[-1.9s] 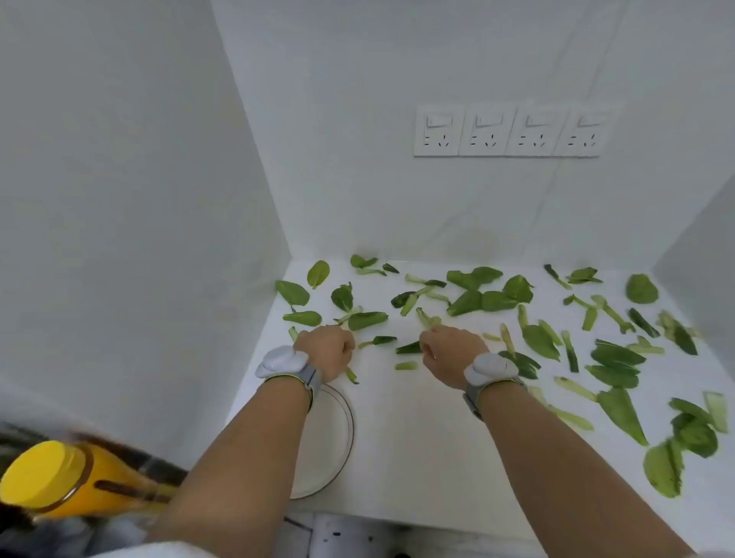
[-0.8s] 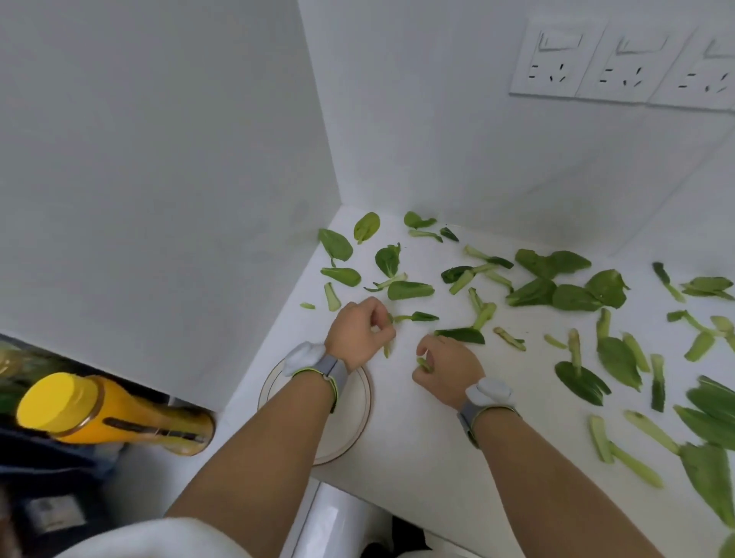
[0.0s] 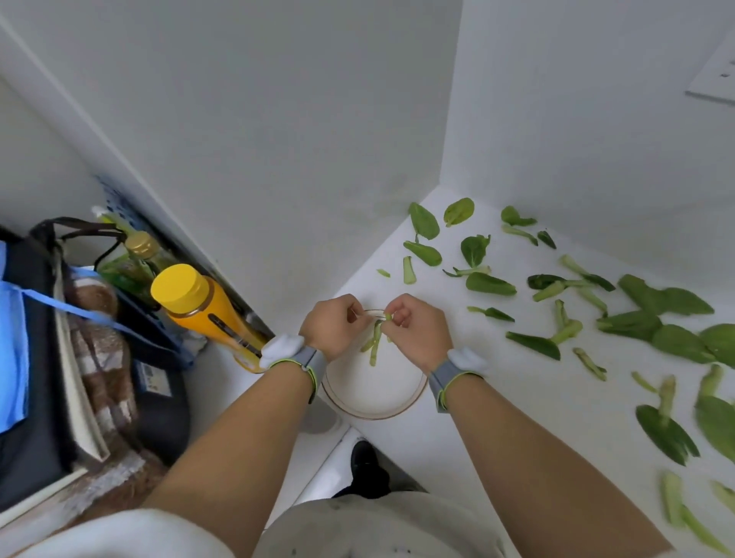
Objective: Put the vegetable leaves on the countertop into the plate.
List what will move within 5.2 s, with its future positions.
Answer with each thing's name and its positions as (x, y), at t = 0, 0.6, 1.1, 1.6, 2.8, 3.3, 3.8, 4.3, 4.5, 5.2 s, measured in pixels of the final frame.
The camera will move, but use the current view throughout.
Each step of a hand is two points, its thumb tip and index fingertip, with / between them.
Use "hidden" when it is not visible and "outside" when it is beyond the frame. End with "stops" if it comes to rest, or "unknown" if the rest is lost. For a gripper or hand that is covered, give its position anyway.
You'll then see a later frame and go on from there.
pale wide stalk piece: (409, 270) (409, 270) (406, 274) (414, 300) (398, 338) stops
small dark leaf with thin stem: (494, 313) (494, 313) (494, 313) (494, 313) (501, 313) (496, 325) (450, 296) (361, 331) (365, 335) hidden
dark narrow folded leaf: (535, 344) (535, 344) (535, 344) (535, 344) (524, 360) (540, 376) (479, 334) (400, 338) (410, 341) (410, 341)
left hand: (368, 314)/(363, 317) (367, 276)/(374, 268) (382, 268)/(384, 266) (384, 309)/(382, 307) (475, 324)/(476, 303) (478, 310)/(477, 309) (441, 315)/(444, 299) (356, 342)/(349, 340) (360, 334)/(354, 336) (452, 278)/(452, 268)
right hand: (386, 327)/(385, 315) (418, 280)/(429, 276) (416, 285)/(420, 286) (426, 316)/(429, 321) (529, 371)/(537, 370) (543, 382)/(548, 381) (481, 337)/(485, 335) (404, 331)/(403, 330) (422, 322)/(419, 324) (491, 292)/(500, 293)

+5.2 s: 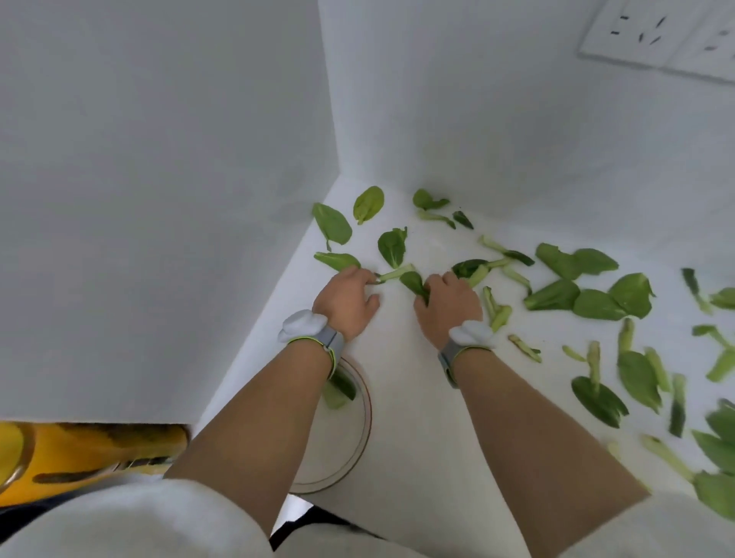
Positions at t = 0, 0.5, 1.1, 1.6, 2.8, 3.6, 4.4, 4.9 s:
slender pale stem with dark tail: (394, 274) (404, 273) (362, 303) (291, 352) (288, 400) hidden hidden hidden
oblong green leaf: (415, 283) (423, 307) (424, 304) (371, 325) (317, 382) stops
tapered green leaf: (339, 261) (339, 261) (339, 261) (339, 261) (339, 261) (354, 276) (320, 311) (277, 415)
dark round leaf: (392, 247) (392, 247) (392, 247) (392, 247) (392, 247) (392, 247) (393, 285) (315, 337)
left hand: (376, 292)/(374, 278) (396, 279)/(390, 275) (358, 321)/(355, 318) (288, 367)/(288, 365) (304, 306)/(309, 308) (347, 276)/(346, 272) (315, 299)/(318, 296) (264, 383)/(267, 374)
right hand: (420, 294)/(429, 291) (423, 318)/(436, 321) (426, 314)/(434, 313) (370, 336)/(384, 352) (382, 313)/(391, 331) (392, 278)/(401, 287) (400, 309)/(402, 309) (332, 368)/(333, 364)

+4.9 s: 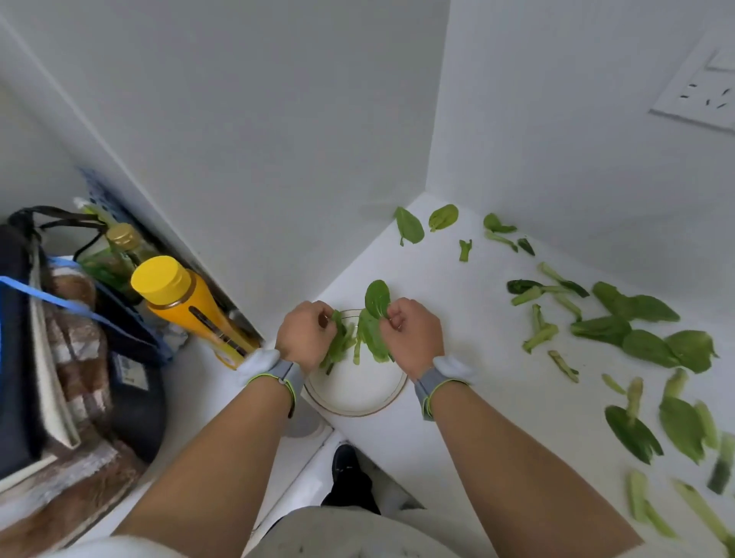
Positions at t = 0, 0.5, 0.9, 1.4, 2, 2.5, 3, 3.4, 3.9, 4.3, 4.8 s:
dark round leaf: (377, 299) (371, 320) (375, 331) stops
broad green leaf: (409, 225) (409, 225) (409, 225) (409, 225) (410, 220) (421, 233) (411, 257) (386, 258) (361, 288) (336, 330) (349, 335)
short forked green stem: (465, 250) (465, 250) (465, 250) (465, 250) (465, 250) (464, 247) (463, 249) (450, 254) (436, 267) (387, 298) (364, 330)
left hand: (330, 321)/(333, 316) (323, 333)/(330, 329) (341, 297)/(343, 305) (388, 263)/(390, 261) (407, 233)/(409, 229) (413, 232)/(419, 234) (401, 256)/(406, 255) (375, 265)/(378, 264) (349, 295)/(351, 294) (328, 322)/(323, 323) (328, 307)/(323, 310)
right hand: (385, 325)/(387, 322) (371, 337)/(377, 348) (423, 312)/(429, 329) (411, 314)/(446, 315) (409, 304)/(441, 309) (464, 249)/(476, 260) (457, 250)/(473, 254) (461, 263)/(464, 261) (444, 278)/(448, 279) (396, 311)/(397, 312) (387, 330)/(382, 338)

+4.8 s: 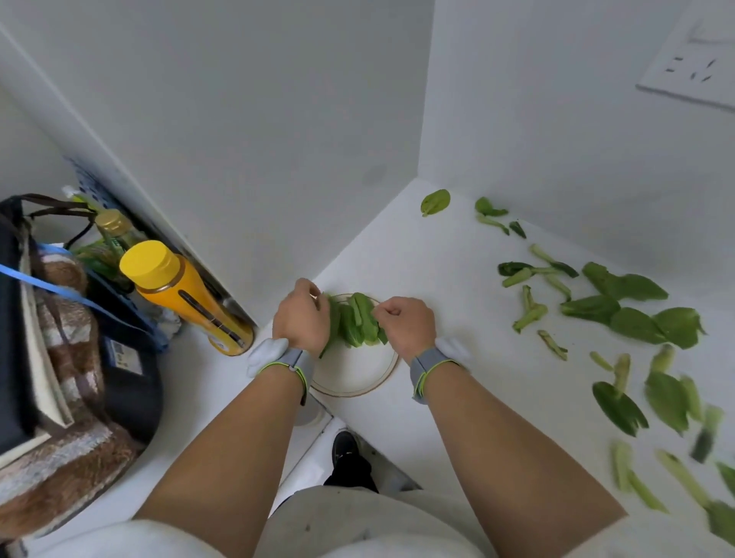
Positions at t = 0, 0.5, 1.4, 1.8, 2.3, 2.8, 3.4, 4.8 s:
white plate with brown rim: (348, 345) (348, 345) (348, 345) (348, 345) (348, 345) (348, 345) (394, 346) (497, 380)
light green stalk piece: (529, 318) (529, 318) (535, 315) (520, 317) (407, 279) (494, 370) stops
brown-streaked stem: (552, 344) (549, 346) (544, 351) (558, 336) (420, 291) (505, 362) stops
left hand: (320, 290)/(315, 293) (444, 290)/(441, 296) (528, 320)/(514, 314) (507, 315)/(506, 315) (389, 295)/(388, 295) (327, 312)/(321, 327) (340, 312)/(332, 332) (506, 289)/(497, 283)
right hand: (379, 313)/(375, 321) (535, 319)/(537, 333) (548, 360)/(550, 358) (559, 343)/(563, 340) (424, 307)/(423, 304) (386, 320)/(385, 324) (442, 337)/(444, 346) (527, 312)/(540, 321)

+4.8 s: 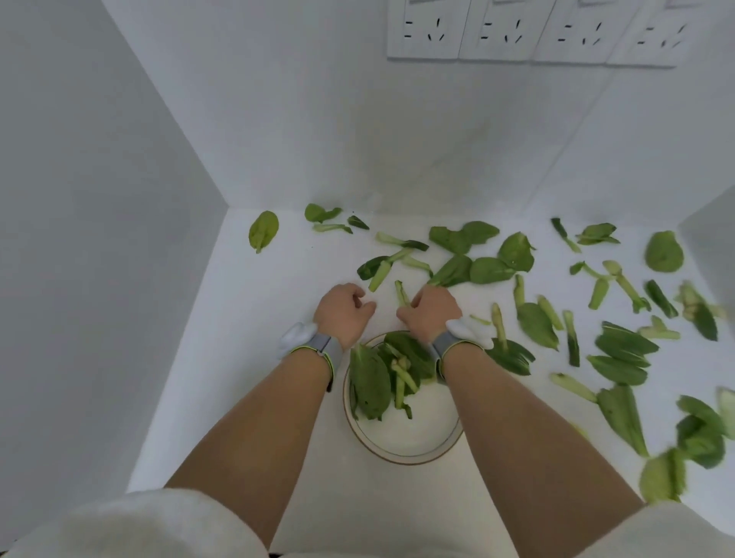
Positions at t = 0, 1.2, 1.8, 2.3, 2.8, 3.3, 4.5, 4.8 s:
narrow pale green stem: (402, 293) (426, 331) (415, 357) (415, 357) (415, 357) (415, 357) (415, 357) hidden
thick light green stem: (380, 275) (382, 315) (379, 353) (379, 353) (379, 353) (379, 353) (379, 353) hidden
yellow-green oval leaf: (263, 230) (263, 230) (263, 230) (263, 230) (263, 230) (262, 220) (338, 287) (388, 340)
curved light green stem: (333, 228) (333, 228) (333, 228) (333, 228) (333, 228) (328, 226) (389, 273) (431, 298)
left hand: (373, 300)/(363, 294) (383, 333)/(372, 334) (376, 380)/(369, 375) (325, 333)/(323, 338) (276, 286)/(274, 267) (258, 234)/(259, 231) (321, 292)/(319, 287) (368, 333)/(372, 328)
right hand: (402, 308)/(417, 309) (426, 350)/(440, 348) (444, 364)/(449, 358) (415, 314)/(423, 326) (369, 269)/(377, 277) (334, 247)/(334, 234) (392, 288)/(396, 286) (430, 314)/(439, 316)

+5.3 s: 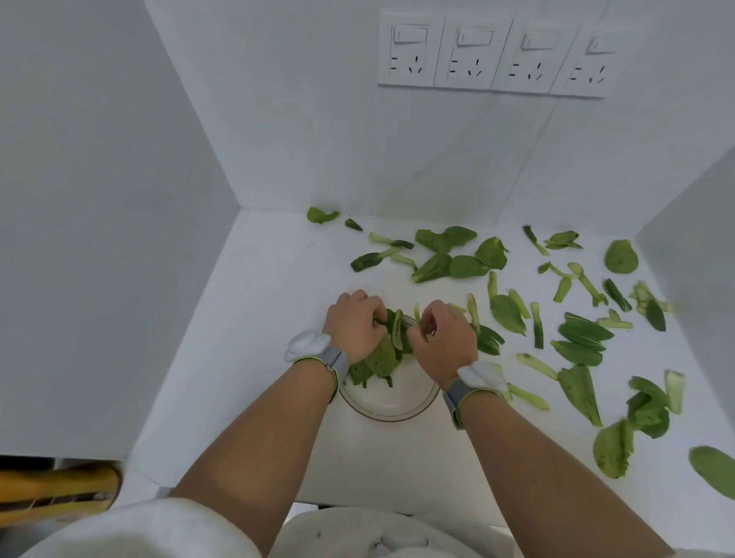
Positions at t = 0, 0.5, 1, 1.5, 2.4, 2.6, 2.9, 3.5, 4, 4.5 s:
curved light green stem: (417, 314) (405, 334) stops
curled green leaf: (322, 215) (322, 215) (322, 215) (320, 212) (364, 278) (380, 301) (384, 352) stops
small dark leaf scrap: (353, 224) (353, 224) (353, 224) (352, 224) (410, 266) (426, 280) (421, 326) (417, 329) hidden hidden
left hand: (379, 323)/(384, 318) (354, 291)/(349, 303) (325, 270)/(321, 254) (330, 233)/(322, 215) (362, 259)/(366, 263) (388, 279)/(390, 286) (403, 331)/(399, 328) (356, 292)/(359, 294) (358, 269)/(358, 273) (385, 257)/(379, 246)
right hand: (415, 330)/(425, 331) (429, 306)/(436, 321) (386, 260)/(393, 271) (355, 247)/(356, 234) (409, 269)/(413, 263) (425, 278)/(425, 284) (423, 309)/(427, 322) (423, 310)/(422, 311) (413, 278)/(416, 282) (405, 247)/(410, 235)

